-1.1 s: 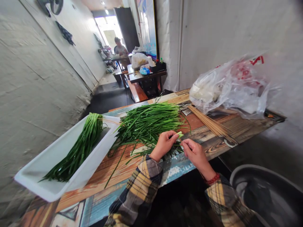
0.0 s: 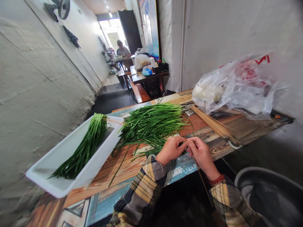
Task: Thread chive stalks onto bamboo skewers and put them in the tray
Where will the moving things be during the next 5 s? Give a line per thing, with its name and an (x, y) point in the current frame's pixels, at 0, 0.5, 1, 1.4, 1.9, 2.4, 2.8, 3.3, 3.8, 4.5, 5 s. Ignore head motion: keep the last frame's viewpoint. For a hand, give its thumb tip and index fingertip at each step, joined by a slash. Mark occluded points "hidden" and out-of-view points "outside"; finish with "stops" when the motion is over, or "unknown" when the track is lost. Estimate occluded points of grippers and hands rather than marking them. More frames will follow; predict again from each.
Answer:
bamboo skewer with threaded chives: (184, 145) (184, 140) (180, 159) (179, 164) (154, 165) (169, 145) (176, 148) (178, 149) stops
single chive stalk: hidden hidden hidden hidden (152, 108) (170, 120) (176, 134) (179, 139) stops
left hand: (188, 144)/(188, 146) (149, 142)/(155, 134) (136, 136)/(143, 130) (165, 144)/(165, 146) (159, 107)/(158, 109) (172, 121)/(172, 121) (176, 136)/(177, 137) (177, 139)/(180, 140) (177, 139)/(180, 139) (177, 139)/(181, 140) (178, 140)/(181, 142)
right hand: (188, 141)/(187, 141) (199, 138)/(196, 139) (191, 146)/(189, 148) (186, 147)/(186, 151) (160, 145)/(162, 148) (180, 136)/(178, 139) (183, 139)/(181, 142) (184, 141)/(181, 141) stops

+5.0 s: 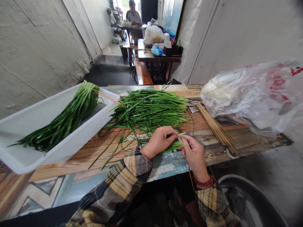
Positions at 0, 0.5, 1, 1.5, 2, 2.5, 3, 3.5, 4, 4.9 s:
left hand: (177, 135)/(179, 138) (175, 135)/(177, 139) (177, 139)/(180, 143) (168, 124)/(171, 125) (170, 122)/(169, 125) (174, 127)/(175, 127) (177, 133)/(178, 136) stops
right hand: (182, 139)/(179, 137) (182, 139)/(181, 132) (183, 138)/(183, 138) (182, 137)/(181, 139) (182, 137)/(179, 139) (182, 138)/(179, 139) (181, 139)/(178, 137) (182, 138)/(179, 136) (182, 138)/(179, 136) (182, 138)/(181, 131)

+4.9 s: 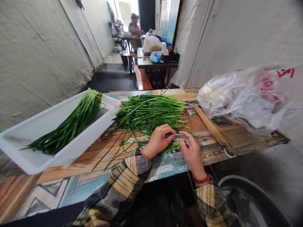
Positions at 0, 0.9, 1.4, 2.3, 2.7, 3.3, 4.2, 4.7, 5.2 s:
single chive stalk: hidden hidden hidden (171, 131) (176, 133) (177, 134) stops
left hand: (174, 135)/(177, 137) (168, 130)/(172, 130) (167, 128)/(166, 132) (170, 130)/(172, 132) (172, 133)/(174, 135) (174, 135)/(175, 138) stops
right hand: (180, 139)/(180, 133) (179, 139)/(179, 141) (178, 140)/(178, 141) (178, 140)/(176, 139) (179, 139)/(177, 134) (179, 139)/(179, 137) stops

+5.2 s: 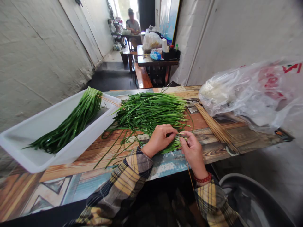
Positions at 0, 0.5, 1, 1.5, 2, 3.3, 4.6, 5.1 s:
bamboo skewer with threaded chives: (173, 145) (173, 145) (173, 145) (172, 146) (167, 148) (172, 145) stops
left hand: (175, 134)/(179, 137) (175, 135)/(178, 137) (174, 135)/(179, 138) (171, 130)/(175, 131) (169, 130)/(171, 128) (176, 134)/(179, 134) stops
right hand: (180, 138)/(181, 134) (181, 138)/(181, 132) (180, 138)/(181, 135) (179, 139)/(180, 139) (175, 142)/(177, 142) (180, 138)/(179, 136) stops

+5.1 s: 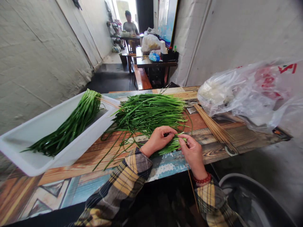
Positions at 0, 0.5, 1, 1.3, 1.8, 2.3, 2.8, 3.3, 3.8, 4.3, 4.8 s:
left hand: (174, 134)/(178, 135) (174, 136)/(179, 137) (174, 136)/(179, 137) (174, 137)/(180, 139) (167, 127)/(171, 126) (167, 130)/(168, 131) (172, 132)/(175, 133) (174, 135)/(176, 136) stops

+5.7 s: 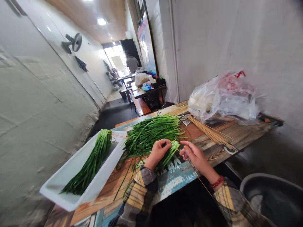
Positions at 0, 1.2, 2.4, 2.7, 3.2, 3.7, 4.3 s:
bamboo skewer with threaded chives: (172, 151) (148, 155) (152, 161) (153, 161) (157, 157) (161, 159) (166, 155)
left hand: (173, 144)/(173, 145) (147, 148)/(152, 140) (150, 149)/(151, 153) (156, 155)/(158, 148) (159, 155)/(162, 156) (163, 152)/(166, 160) (170, 164)/(166, 167)
right hand: (185, 147)/(180, 143) (162, 144)/(158, 143) (164, 149)/(158, 150) (166, 149)/(163, 151) (169, 153)/(165, 154) (173, 155)/(170, 155) (178, 157)/(174, 150)

